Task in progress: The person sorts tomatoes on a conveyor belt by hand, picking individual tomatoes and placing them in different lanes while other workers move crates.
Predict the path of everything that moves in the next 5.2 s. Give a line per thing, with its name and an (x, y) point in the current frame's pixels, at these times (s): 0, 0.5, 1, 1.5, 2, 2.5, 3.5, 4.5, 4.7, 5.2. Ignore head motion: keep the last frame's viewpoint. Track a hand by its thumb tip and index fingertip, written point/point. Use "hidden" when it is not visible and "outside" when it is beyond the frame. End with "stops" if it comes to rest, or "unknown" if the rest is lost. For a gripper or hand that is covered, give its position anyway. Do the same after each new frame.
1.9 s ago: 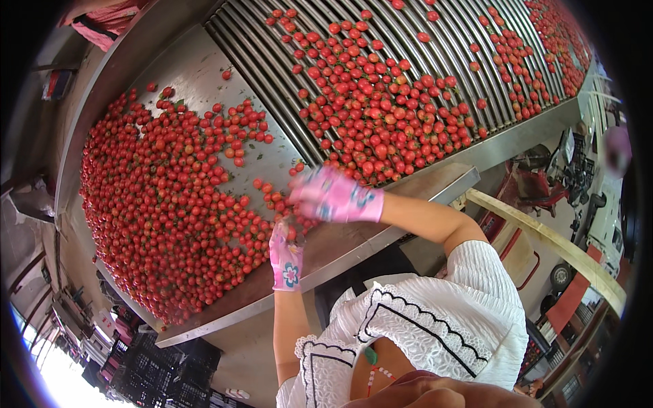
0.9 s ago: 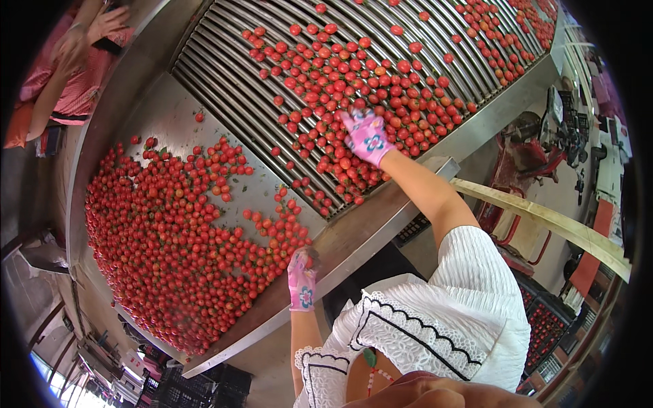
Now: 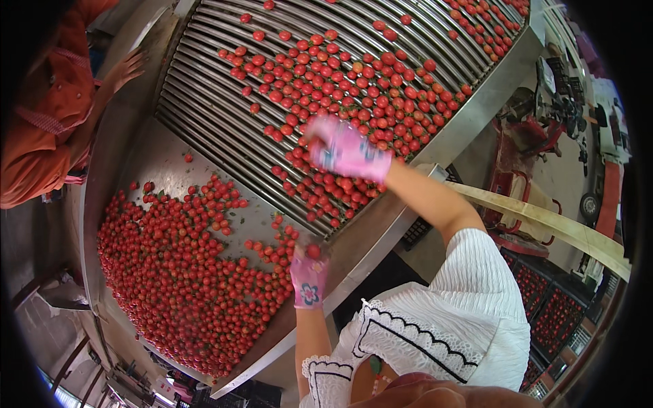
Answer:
handful of cherry tomatoes: (314, 251) (328, 255) (326, 266) (330, 249) (331, 252) (331, 249) (320, 266) (323, 275) (321, 275) (311, 269)
red cherry tomato: hidden hidden hidden hidden hidden hidden hidden (324, 205) (325, 212) (317, 265)
left hand: (297, 245)/(309, 238) (313, 244)/(322, 239) (314, 258)/(322, 248) (313, 239)/(326, 235) (317, 237)/(330, 233) (320, 231)/(327, 219) (309, 257)/(314, 248) (305, 268)/(318, 259) (303, 267)/(318, 258) (281, 264)/(300, 252)
right hand: (319, 151)/(314, 139) (428, 74)/(428, 64) (427, 69)/(431, 65) (346, 214)/(342, 206) (346, 158)/(343, 150) (337, 180)/(331, 176) (405, 46)/(413, 35) (322, 202)/(317, 205) (320, 200)/(312, 214) (328, 241)/(315, 224)

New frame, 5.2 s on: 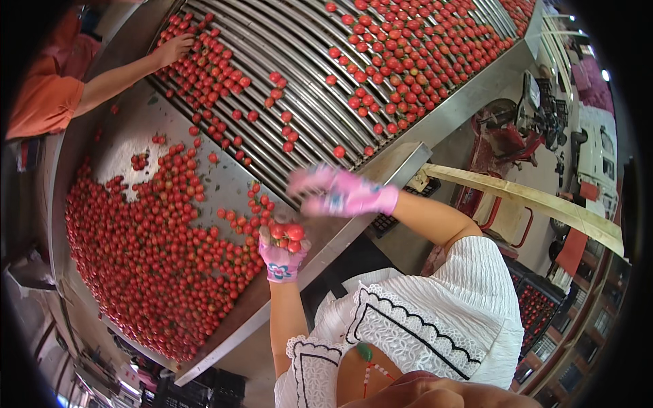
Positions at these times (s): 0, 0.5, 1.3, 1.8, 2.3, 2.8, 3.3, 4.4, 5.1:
handful of cherry tomatoes: (288, 237) (299, 239) (299, 241) (293, 246) (287, 251) (295, 259) (291, 256) (415, 226) hidden
left hand: (257, 229)/(278, 217) (272, 231)/(293, 227) (275, 235)/(292, 231) (271, 239)/(290, 235) (279, 244)/(299, 245) (273, 246)/(290, 244) (269, 246)/(285, 245) (196, 289)/(177, 288) (200, 289)/(196, 290)
right hand: (312, 201)/(298, 184) (378, 101)/(383, 88) (355, 134)/(357, 116) (266, 237)/(228, 188) (237, 313)/(205, 301) (411, 34)/(413, 23) (416, 27)/(421, 31) (422, 223)/(418, 220) (335, 194)/(335, 185)

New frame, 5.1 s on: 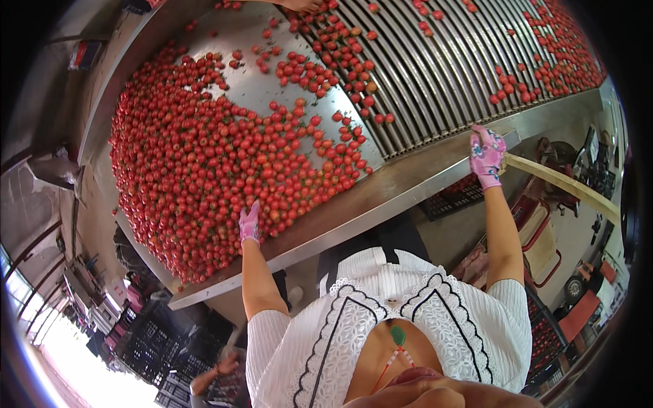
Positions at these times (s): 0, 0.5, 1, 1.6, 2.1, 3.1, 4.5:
left hand: (256, 202)/(244, 206) (307, 164)/(301, 167) (361, 142)/(351, 132) (307, 106)/(283, 100) (393, 149)/(384, 133) (325, 178)/(323, 178) (328, 181)/(323, 181)
right hand: (472, 132)/(472, 125) (485, 127)/(483, 122) (488, 125)/(486, 121) (482, 134)/(483, 132) (481, 130)/(480, 129) (450, 111)/(450, 110) (445, 109)/(446, 103)

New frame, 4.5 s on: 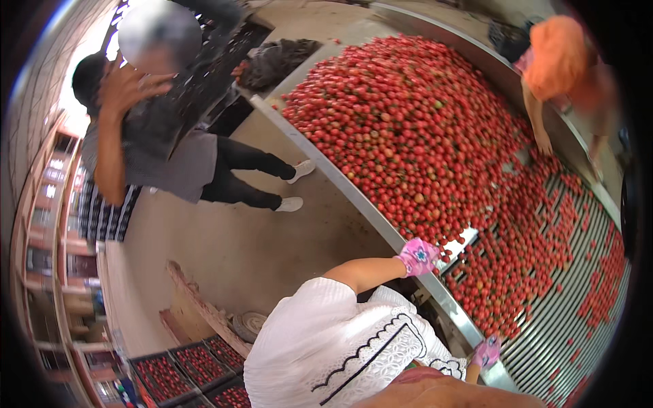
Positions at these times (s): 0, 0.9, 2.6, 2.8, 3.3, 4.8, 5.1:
left hand: (434, 260)/(431, 256) (431, 261)/(434, 256) (472, 299)/(478, 301) (511, 313)/(524, 305) (493, 293)/(500, 288) (508, 274)/(518, 262) (473, 268)/(484, 260)
right hand: (494, 335)/(496, 334) (493, 341)/(492, 342) (494, 346)/(493, 348) (498, 344)/(496, 346) (498, 344)/(494, 348) stops

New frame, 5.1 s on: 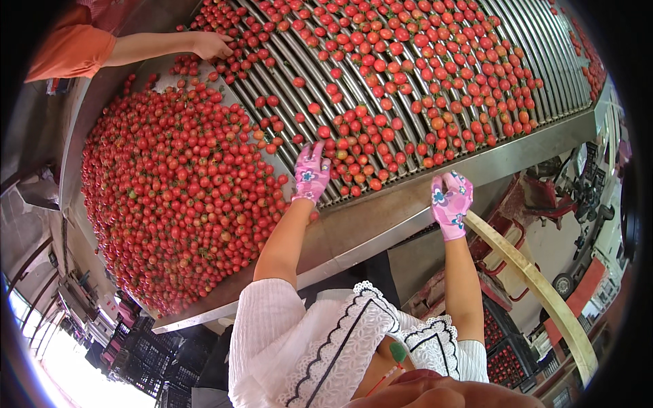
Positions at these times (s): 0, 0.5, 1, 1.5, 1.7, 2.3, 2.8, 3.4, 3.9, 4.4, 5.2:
left hand: (327, 161)/(321, 142) (366, 189)/(374, 169) (318, 201)/(319, 193) (353, 167)/(355, 145) (312, 191)/(309, 176) (245, 179)/(235, 167) (273, 188)/(263, 181) (209, 195)/(199, 188) (234, 210)/(227, 203) (271, 221)/(271, 213) (303, 270)/(291, 262)
right hand: (436, 177)/(441, 182) (436, 176)/(440, 182) (436, 173)/(439, 175) (438, 171)/(441, 171) (439, 169)/(443, 170) (441, 165)/(444, 164) (436, 166)/(441, 165) (433, 162)/(442, 155) (425, 156)/(433, 151) (360, 187)/(360, 173) (411, 223)/(411, 218)

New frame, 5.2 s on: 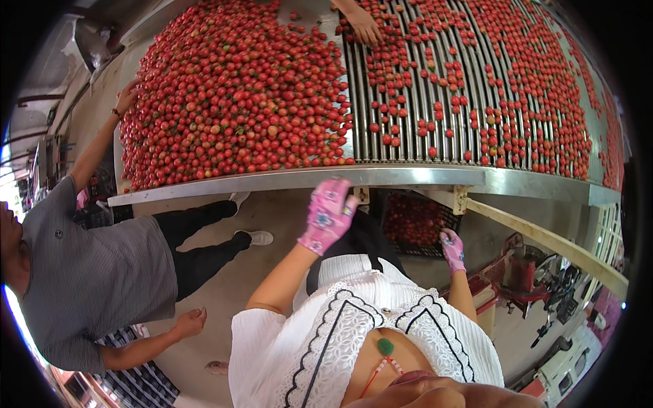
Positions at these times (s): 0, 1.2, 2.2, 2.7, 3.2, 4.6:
left hand: (354, 198)/(348, 182) (251, 150)/(228, 143) (345, 123)/(328, 121) (414, 141)/(406, 134) (341, 120)/(330, 102) (387, 112)/(384, 99)
right hand: (441, 233)/(442, 230) (448, 158)/(448, 164) (471, 163)/(471, 167) (467, 164)/(465, 169) (462, 160)/(463, 165) (457, 162)/(459, 164)

